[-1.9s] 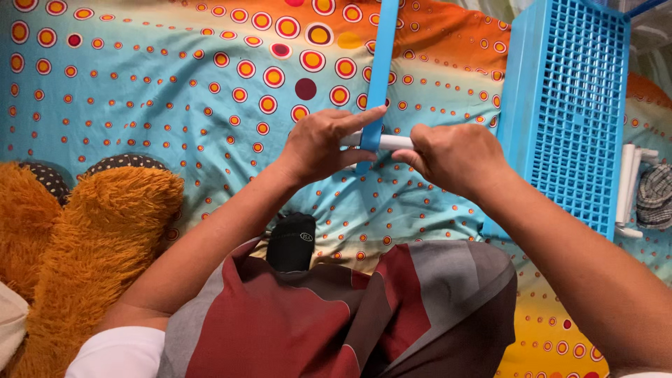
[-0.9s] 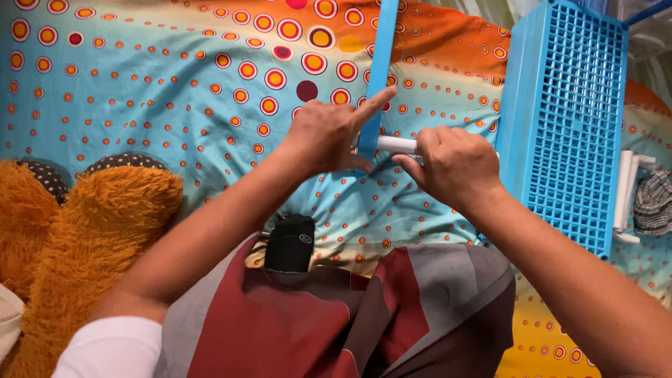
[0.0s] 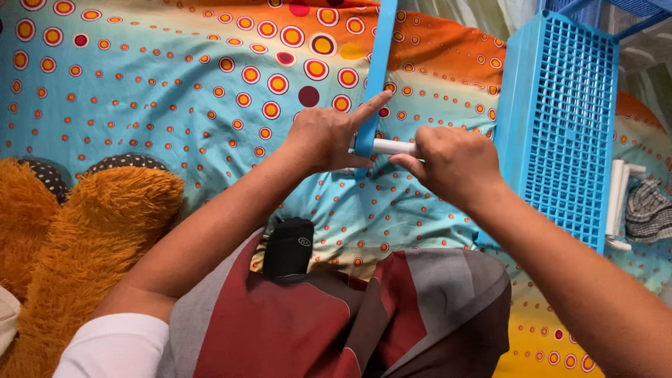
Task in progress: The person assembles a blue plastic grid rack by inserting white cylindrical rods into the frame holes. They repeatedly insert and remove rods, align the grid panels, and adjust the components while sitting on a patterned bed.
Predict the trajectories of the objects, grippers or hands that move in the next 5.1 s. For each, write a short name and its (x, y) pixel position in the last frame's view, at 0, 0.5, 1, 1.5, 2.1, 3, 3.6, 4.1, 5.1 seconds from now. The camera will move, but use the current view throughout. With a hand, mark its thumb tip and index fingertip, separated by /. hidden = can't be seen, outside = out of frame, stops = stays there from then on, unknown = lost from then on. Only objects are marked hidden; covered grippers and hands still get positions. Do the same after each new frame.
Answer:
left hand: (365, 167)/(390, 87) (366, 167)/(391, 89) (363, 169)/(385, 89) (365, 171)/(387, 93) (364, 171)/(383, 93) (367, 168)/(384, 90) (362, 168)/(378, 91) (366, 168)/(379, 88) (359, 163)/(345, 140)
right hand: (394, 162)/(429, 152) (413, 150)/(434, 154) (415, 154)/(434, 155) (416, 168)/(424, 166) (420, 156)/(431, 160) (422, 167)/(437, 161) (470, 138)/(466, 128) (471, 152)/(505, 134) (421, 156)/(437, 156)

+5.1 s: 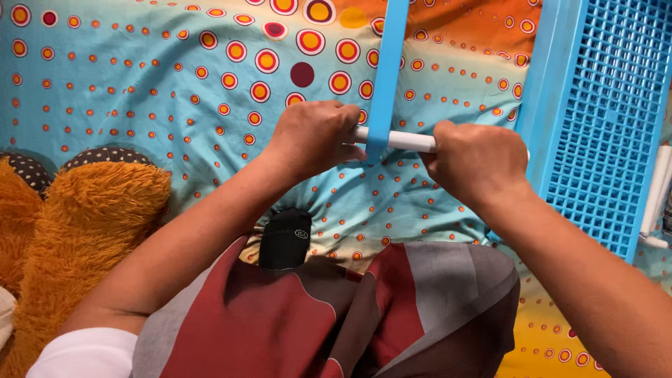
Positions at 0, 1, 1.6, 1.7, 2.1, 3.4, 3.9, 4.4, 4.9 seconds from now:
blue plastic grid panel: (388, 63) (385, 64) (380, 64) (381, 65) (384, 65) (385, 69) (377, 70) (364, 57) (343, 56)
long white rod: (454, 146) (453, 146) (450, 144) (451, 144) (444, 146) (444, 150) (462, 159) (437, 153) (422, 171)
short white plastic leg: (358, 134) (355, 134) (351, 133) (353, 133) (354, 136) (356, 138) (347, 134) (297, 132) hidden
left hand: (361, 157)/(346, 132) (347, 126)/(337, 131) (342, 126)/(334, 131) (344, 127)/(335, 131) (345, 132)/(337, 133) (347, 132)/(339, 134) (342, 128)/(332, 133) (325, 136)/(324, 127) (292, 159)/(283, 136)
right hand: (431, 149)/(449, 150) (419, 140)/(437, 145) (415, 143)/(434, 143) (417, 141)/(433, 144) (406, 163)/(422, 157) (402, 166)/(414, 160) (413, 162)/(430, 155) (423, 146)/(431, 129) (424, 154)/(413, 143)

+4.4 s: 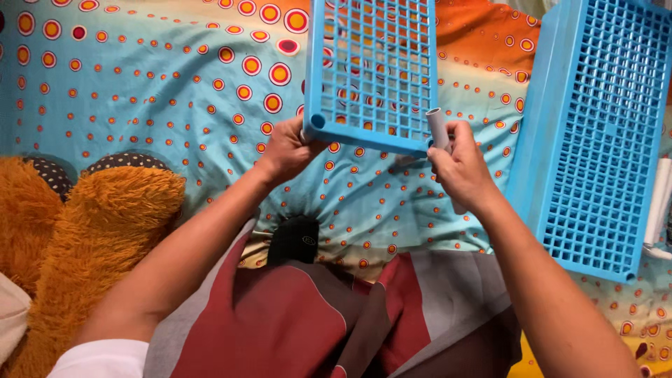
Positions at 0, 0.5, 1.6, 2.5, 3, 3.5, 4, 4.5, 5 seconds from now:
blue plastic grid panel: (373, 61) (351, 59) (392, 38) (392, 38) (392, 38) (392, 38) (383, 32) (429, 32) (475, 50)
long white rod: (445, 155) (430, 174) (608, 201) outside outside outside hidden hidden hidden
short white plastic leg: (306, 134) hidden hidden hidden hidden hidden hidden (369, 136) (432, 153)
left hand: (333, 139)/(332, 130) (300, 161)/(292, 139) (616, 167)/(608, 159) (652, 237)/outside (503, 126)/(511, 99) (302, 102)/(283, 85) (317, 120)/(316, 115) (380, 154)/(382, 125) (437, 171)/(428, 142)
right hand: (430, 148)/(439, 132) (431, 157)/(421, 146) (624, 237)/(624, 223) outside (671, 197)/(670, 196) (454, 164)/(451, 164) (418, 158)/(419, 151) (431, 160)/(430, 153) (495, 107)/(462, 98)

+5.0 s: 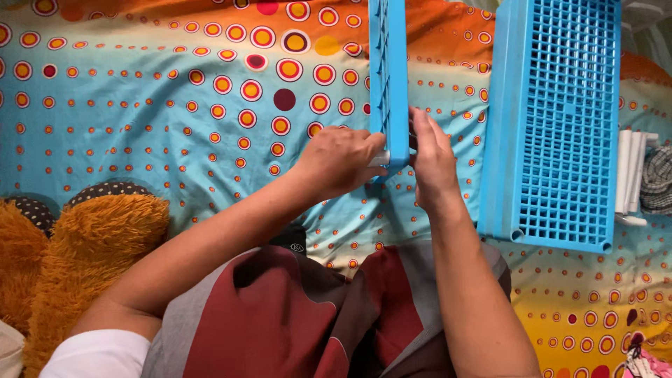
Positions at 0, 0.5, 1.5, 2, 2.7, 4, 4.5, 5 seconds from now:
blue plastic grid panel: (388, 68) (392, 75) (400, 76) (396, 65) (388, 57) (363, 82) (351, 82) (346, 83)
short white plastic leg: (378, 160) (385, 161) (362, 141) (259, 113) (207, 105) stops
short white plastic leg: hidden hidden (358, 177) (357, 176) (359, 175) (327, 162) (368, 156) (375, 161)
left hand: (384, 176)/(372, 150) (373, 157)/(363, 160) (368, 143)/(364, 147) (269, 113)/(263, 105) (243, 112)/(192, 82) (329, 182)/(323, 162) (347, 177)/(350, 127) (351, 183)/(357, 131)
right hand: (421, 113)/(397, 107) (399, 112)/(388, 109) (416, 114)/(400, 120) (399, 126)/(401, 129) (394, 124)/(397, 124) (428, 151)/(435, 146) (378, 167)/(384, 133) (371, 171)/(375, 150)

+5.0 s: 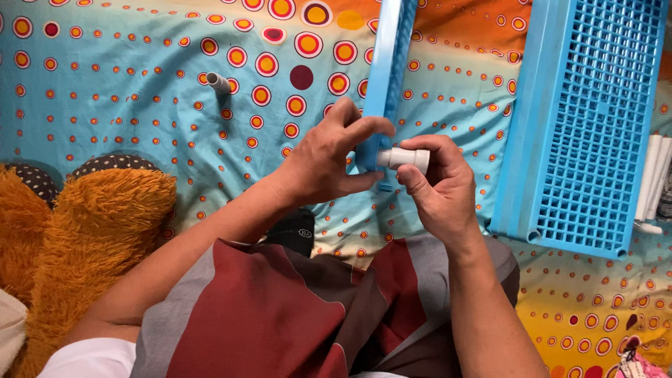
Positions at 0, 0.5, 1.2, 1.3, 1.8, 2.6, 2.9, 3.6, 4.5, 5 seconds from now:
blue plastic grid panel: (388, 73) (391, 75) (385, 72) (381, 66) (370, 50) (355, 52) (355, 52) (355, 52) (367, 46) (435, 76)
short white plastic leg: (405, 160) (406, 167) (432, 152) (435, 147) (336, 140) (197, 94) (197, 83) (216, 95) stops
left hand: (375, 179)/(390, 126) (374, 183)/(394, 112) (361, 163)/(368, 90) (349, 152)/(347, 83) (317, 147)/(299, 104) (247, 110)/(232, 99) (236, 100)/(220, 91) (240, 114)/(206, 102) (306, 139)/(300, 126) (294, 144)/(306, 121)
right hand: (401, 170)/(406, 147) (401, 173)/(403, 154) (434, 159)/(434, 140) (434, 156)/(437, 138) (349, 152)/(356, 136) (370, 206)/(342, 184) (380, 239)/(364, 220) (423, 129)/(426, 125) (396, 162)/(391, 156) (504, 90)/(484, 81)

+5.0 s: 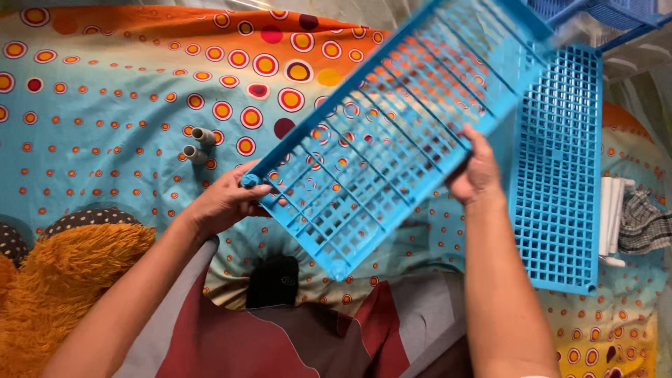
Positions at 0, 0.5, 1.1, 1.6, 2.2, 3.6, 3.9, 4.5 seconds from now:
blue plastic grid panel: (399, 126) (423, 99) (403, 111) (383, 123) (353, 101) (332, 118) (332, 119) (334, 112)
short white plastic leg: hidden (587, 14) (617, 97) (502, 207) (431, 187) (378, 184) (379, 185) (392, 176)
short white plastic leg: (567, 37) (621, 132) (549, 242) (405, 263) (322, 192) (279, 173) stops
left hand: (269, 189)/(281, 164) (335, 180)/(329, 169) (290, 111)/(303, 114) (308, 127)/(314, 119) (328, 208)/(320, 168) (341, 192)/(360, 172) (337, 190)/(360, 172) (346, 197)/(357, 161)
right hand: (463, 131)/(445, 123) (445, 141)/(454, 132) (486, 205)/(448, 190) (438, 221)/(438, 200) (375, 181)/(376, 171) (373, 191)/(383, 183) (370, 188)/(385, 182) (398, 178)/(393, 171)

